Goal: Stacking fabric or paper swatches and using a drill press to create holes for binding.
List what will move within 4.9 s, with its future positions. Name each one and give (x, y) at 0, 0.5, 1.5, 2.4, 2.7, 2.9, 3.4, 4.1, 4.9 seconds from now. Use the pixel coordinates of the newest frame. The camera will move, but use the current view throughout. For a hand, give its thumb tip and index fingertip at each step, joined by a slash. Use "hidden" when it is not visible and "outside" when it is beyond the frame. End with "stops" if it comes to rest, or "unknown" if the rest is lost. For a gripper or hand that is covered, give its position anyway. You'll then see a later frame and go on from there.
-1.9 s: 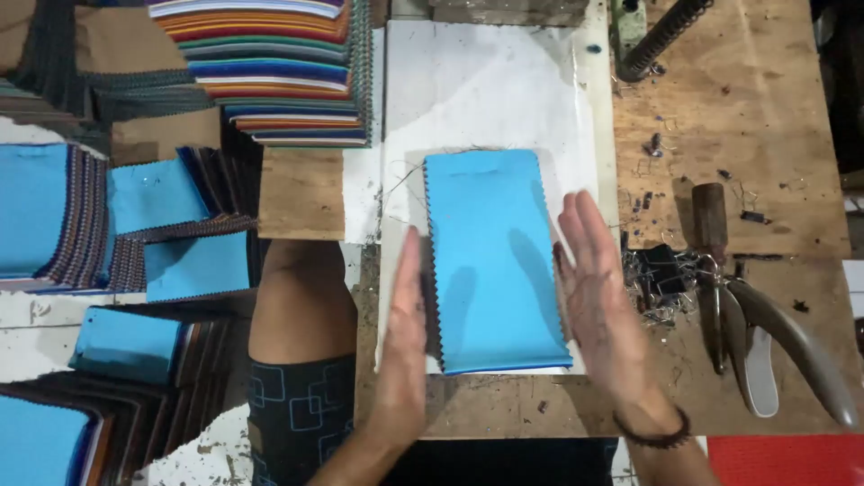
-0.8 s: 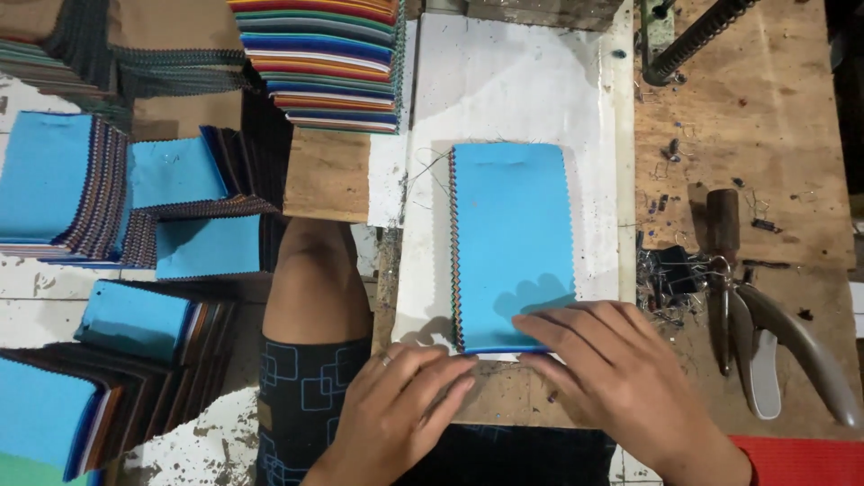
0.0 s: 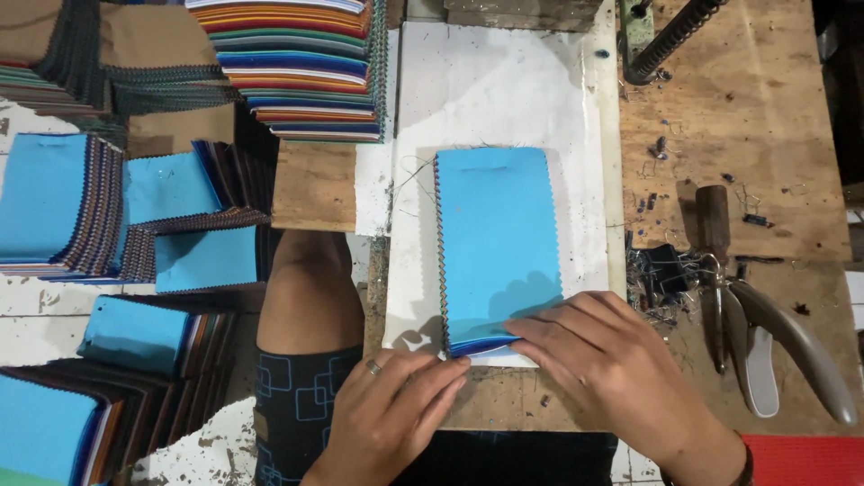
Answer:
left hand: (458, 383)/(462, 361) (460, 378)/(457, 360) (463, 351)/(461, 336) (458, 334)/(456, 329) (462, 344)/(458, 324) (445, 363)/(427, 357) (454, 397)/(457, 367) (463, 390)/(466, 344) (460, 368)/(464, 334)
right hand: (514, 354)/(508, 326) (521, 349)/(507, 321) (528, 350)/(516, 333) (553, 333)/(557, 324) (534, 353)/(527, 315) (517, 381)/(508, 328) (515, 353)/(511, 323) (508, 364)/(504, 330) (490, 368)/(481, 331)

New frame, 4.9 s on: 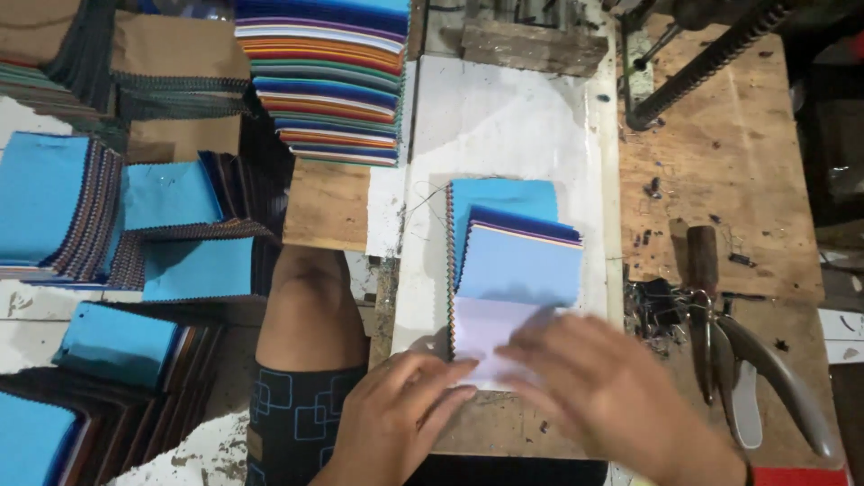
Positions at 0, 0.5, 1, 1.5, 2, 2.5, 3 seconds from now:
black binder clip: (656, 300) (656, 300) (656, 300) (656, 300) (660, 295) (609, 352) (611, 361)
left hand: (469, 395)/(475, 361) (438, 384)/(452, 373) (434, 374)/(437, 365) (446, 384)/(440, 393) (452, 392)/(442, 373) (457, 377)/(442, 373) (464, 379)/(464, 405)
right hand: (502, 396)/(495, 359) (501, 375)/(499, 343) (503, 370)/(502, 334) (492, 378)/(486, 344) (701, 307)/(705, 296) (631, 359)/(643, 329) (637, 374)/(640, 385)

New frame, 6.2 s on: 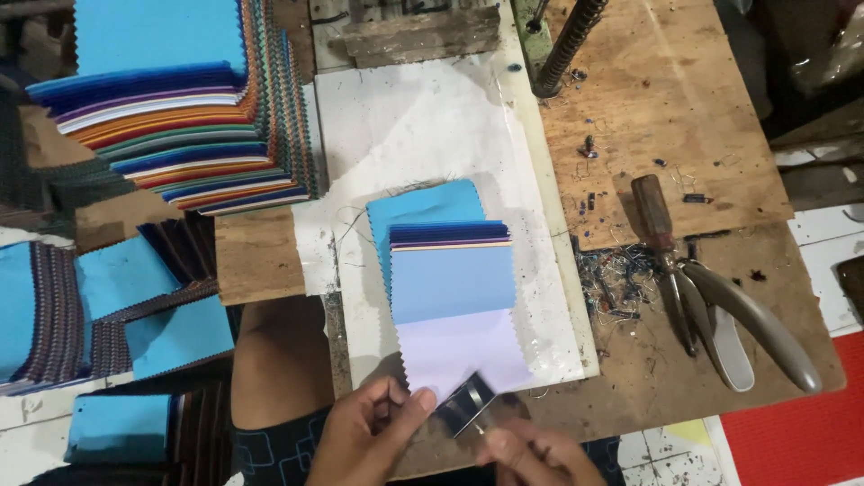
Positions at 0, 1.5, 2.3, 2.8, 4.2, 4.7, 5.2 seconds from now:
blue-topped fabric swatch booklet: (450, 290) (457, 306) (447, 296) (403, 297) (390, 270) (403, 275) (395, 297)
black binder clip: (467, 405) (484, 396) hidden hidden hidden hidden hidden
grey plier-style stapler: (736, 324) (736, 324) (722, 294) (460, 296) (394, 286) (385, 283) (395, 258)
left hand: (432, 393)/(406, 426) (504, 314)/(459, 311) (386, 242)/(384, 215) (360, 273)/(366, 250) (343, 262)/(354, 253) (351, 262)/(361, 263) (352, 264)/(358, 265)
right hand: (501, 437)/(484, 465) (572, 374)/(556, 359) (717, 291)/(733, 275) (468, 298)/(457, 266) (411, 308)/(392, 261) (394, 298)/(383, 253) (419, 269)/(420, 229)

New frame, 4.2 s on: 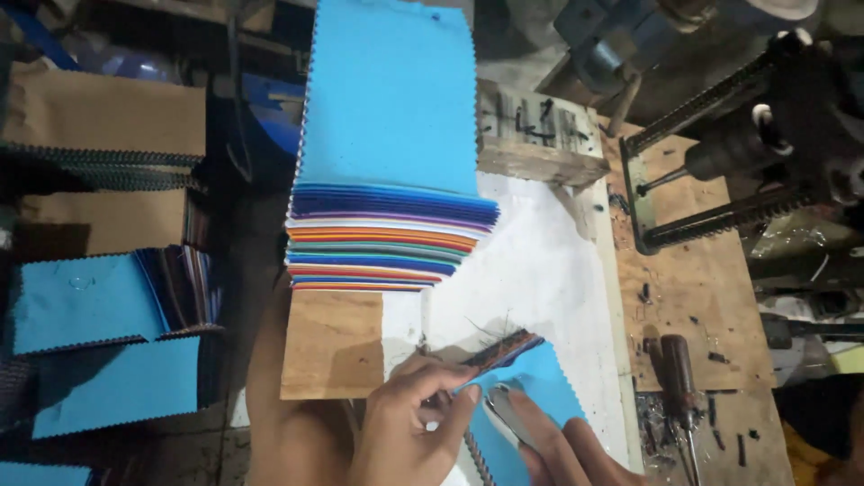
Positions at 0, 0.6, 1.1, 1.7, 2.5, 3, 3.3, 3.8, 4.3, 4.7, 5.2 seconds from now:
blue-topped fabric swatch booklet: (533, 412) (536, 416) (521, 436) (533, 425) (547, 412) (583, 426) (550, 421) (559, 432) (559, 431) (549, 422) (579, 430)
grey plier-style stapler: (516, 421) (519, 422) (571, 415) (725, 444) (765, 464) stops
right hand: (528, 448)/(516, 393) (520, 437)/(508, 382) (595, 432)/(570, 375) (735, 425)/(723, 407) (584, 441)/(571, 403) (640, 348)/(641, 319) (608, 349)/(585, 302) (615, 360)/(597, 317) (620, 359)/(594, 312) (629, 365)/(602, 330) (659, 385)/(625, 350)

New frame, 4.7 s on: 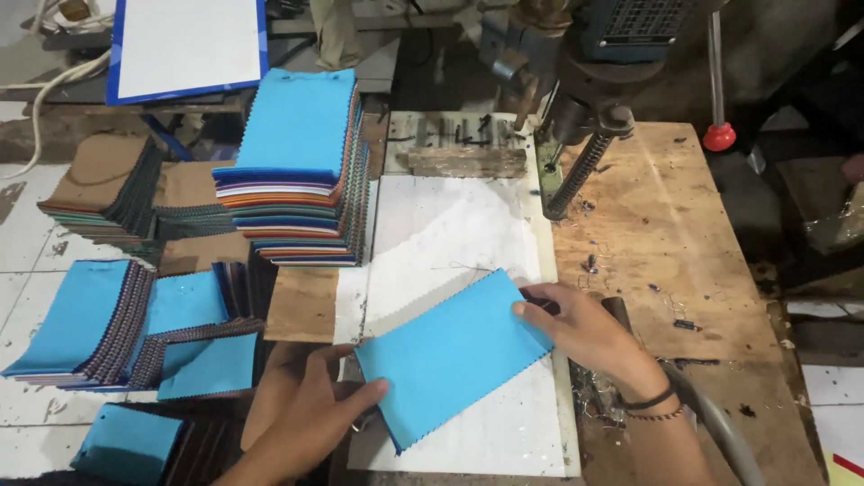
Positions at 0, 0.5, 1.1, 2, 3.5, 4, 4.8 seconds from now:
blue-topped fabric swatch booklet: (454, 359) (459, 354) (518, 260) (488, 199) stops
black binder clip: (365, 414) (370, 398) (428, 244) (411, 180) (402, 202) stops
left hand: (381, 378)/(344, 355) (385, 371)/(359, 341) (460, 251)/(422, 229) (437, 186)/(403, 167) (436, 239)/(440, 213) stops
right hand: (516, 305)/(521, 290) (513, 308)/(526, 299) (580, 236)/(597, 231) (562, 197)/(565, 195) (576, 199)/(565, 199) (556, 239)/(571, 226) (579, 233)/(587, 216)

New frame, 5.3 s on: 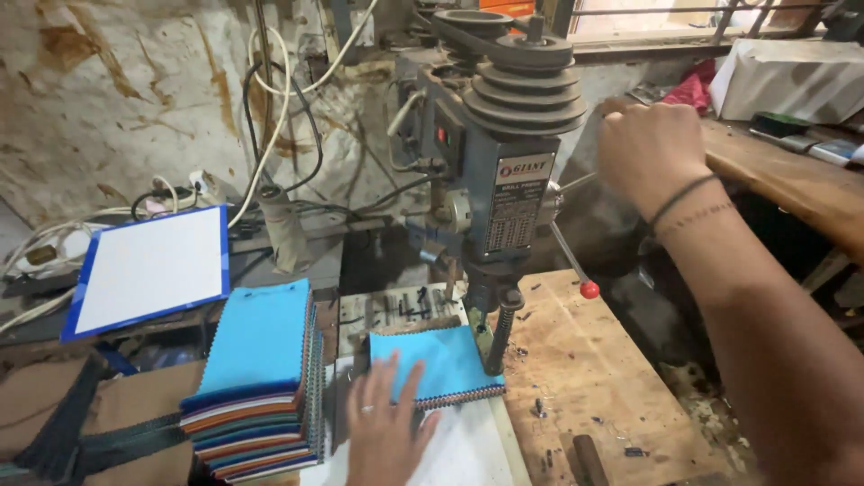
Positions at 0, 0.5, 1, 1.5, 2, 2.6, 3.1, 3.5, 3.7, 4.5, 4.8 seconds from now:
drill press feed handle with red knobs: (574, 189) (581, 206) (576, 218) (577, 184) (589, 179) (599, 193) (600, 204) (583, 203) stops
left hand: (440, 412)/(417, 360) (475, 364)/(463, 329) (481, 363)/(468, 333) (481, 365)/(468, 334) (480, 369)/(469, 336) (479, 369)/(471, 337) (481, 372)/(469, 337) (483, 371)/(471, 339) (474, 376)/(459, 344) (432, 388)/(403, 347) (431, 387)/(403, 346)
right hand: (618, 141)/(626, 159) (560, 114)/(561, 161) (574, 128)/(575, 109) (618, 66)/(609, 84) (676, 105)/(654, 126) (698, 156)/(681, 166) (702, 179)/(687, 189) (591, 197)/(659, 248) (601, 198)/(637, 240) (608, 197)/(643, 232) (608, 197)/(639, 234)

